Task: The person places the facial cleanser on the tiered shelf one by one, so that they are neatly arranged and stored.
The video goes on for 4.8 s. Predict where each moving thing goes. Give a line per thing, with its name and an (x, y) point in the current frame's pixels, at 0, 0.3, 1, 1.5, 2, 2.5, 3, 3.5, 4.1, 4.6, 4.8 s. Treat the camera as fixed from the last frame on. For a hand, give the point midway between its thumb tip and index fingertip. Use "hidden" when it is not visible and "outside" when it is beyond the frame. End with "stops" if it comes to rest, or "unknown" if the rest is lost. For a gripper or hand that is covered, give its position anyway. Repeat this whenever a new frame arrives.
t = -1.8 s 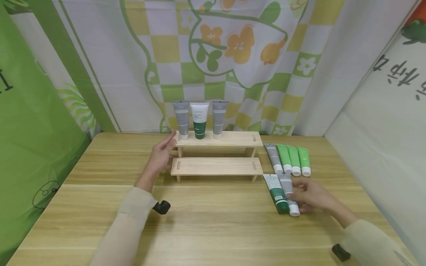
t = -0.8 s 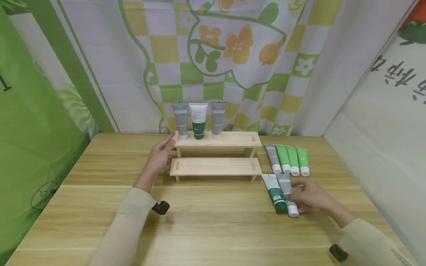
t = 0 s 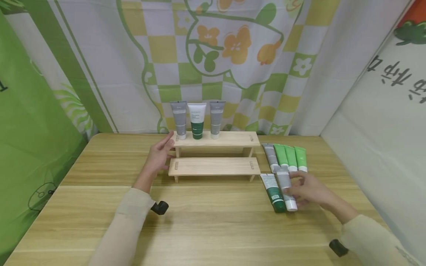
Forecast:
gray cleanser tube: (286, 190) (282, 180) (261, 147) (244, 125) (235, 116) (231, 114) stops
right hand: (288, 184) (283, 174) (263, 144) (248, 124) (240, 116) (236, 115) (235, 119) (236, 120) (235, 121) (243, 128) (249, 135)

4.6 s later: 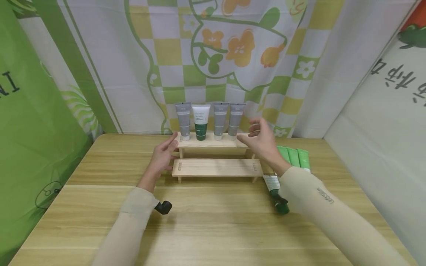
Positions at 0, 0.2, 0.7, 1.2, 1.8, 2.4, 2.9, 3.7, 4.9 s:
white and dark green cleanser tube: (275, 194) (275, 194) (275, 194) (275, 194) (275, 194) (272, 190) (272, 191) (281, 176) (270, 138)
right hand: (246, 130) (253, 137) (267, 160) (279, 180) (281, 189) (278, 191) (279, 191) (285, 177) (271, 139)

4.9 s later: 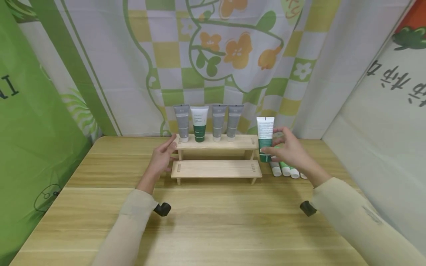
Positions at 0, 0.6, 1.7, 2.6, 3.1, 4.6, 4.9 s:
white and dark green cleanser tube: (266, 138) (258, 125) (250, 123) stops
right hand: (269, 140) (262, 127) (254, 125) (253, 126) (253, 126) (296, 144) (304, 151)

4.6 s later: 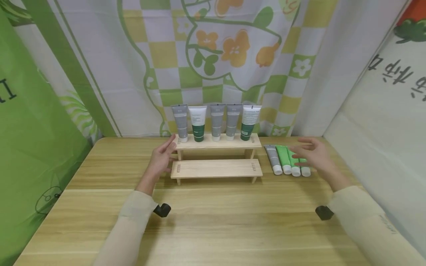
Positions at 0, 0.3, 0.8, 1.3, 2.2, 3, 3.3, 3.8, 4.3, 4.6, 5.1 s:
light green cleanser tube: (304, 164) (304, 164) (304, 164) (305, 161) (304, 161) (309, 161) (308, 159) (298, 155) (281, 159) (270, 164) (253, 171)
right hand: (296, 142) (305, 149) (311, 156) (308, 160) (306, 163) (310, 165) (310, 161) (300, 158) (284, 162) (273, 167) (257, 174)

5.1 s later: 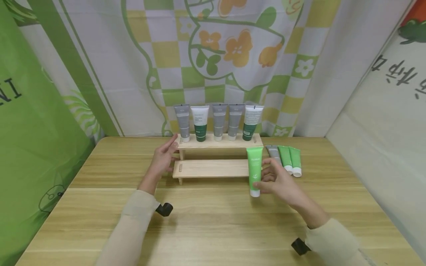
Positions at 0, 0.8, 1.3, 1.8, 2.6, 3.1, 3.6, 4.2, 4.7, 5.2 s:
light green cleanser tube: (255, 171) (232, 170) (219, 168) (205, 164) (190, 153) (187, 153) stops
right hand: (259, 174) (237, 174) (223, 171) (210, 167) (194, 157) (192, 157) (191, 157) (195, 158) (216, 159) (249, 161)

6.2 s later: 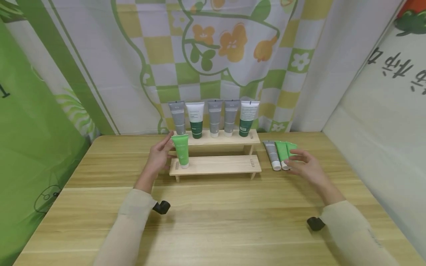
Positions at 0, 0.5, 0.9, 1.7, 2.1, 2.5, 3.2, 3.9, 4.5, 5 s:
light green cleanser tube: (292, 149) (292, 149) (292, 149) (293, 157) (293, 157) (293, 157) (292, 154) (279, 155) (254, 160) (229, 160)
right hand: (289, 155) (300, 153) (300, 153) (297, 154) (296, 154) (296, 154) (295, 151) (283, 151) (258, 156) (234, 156)

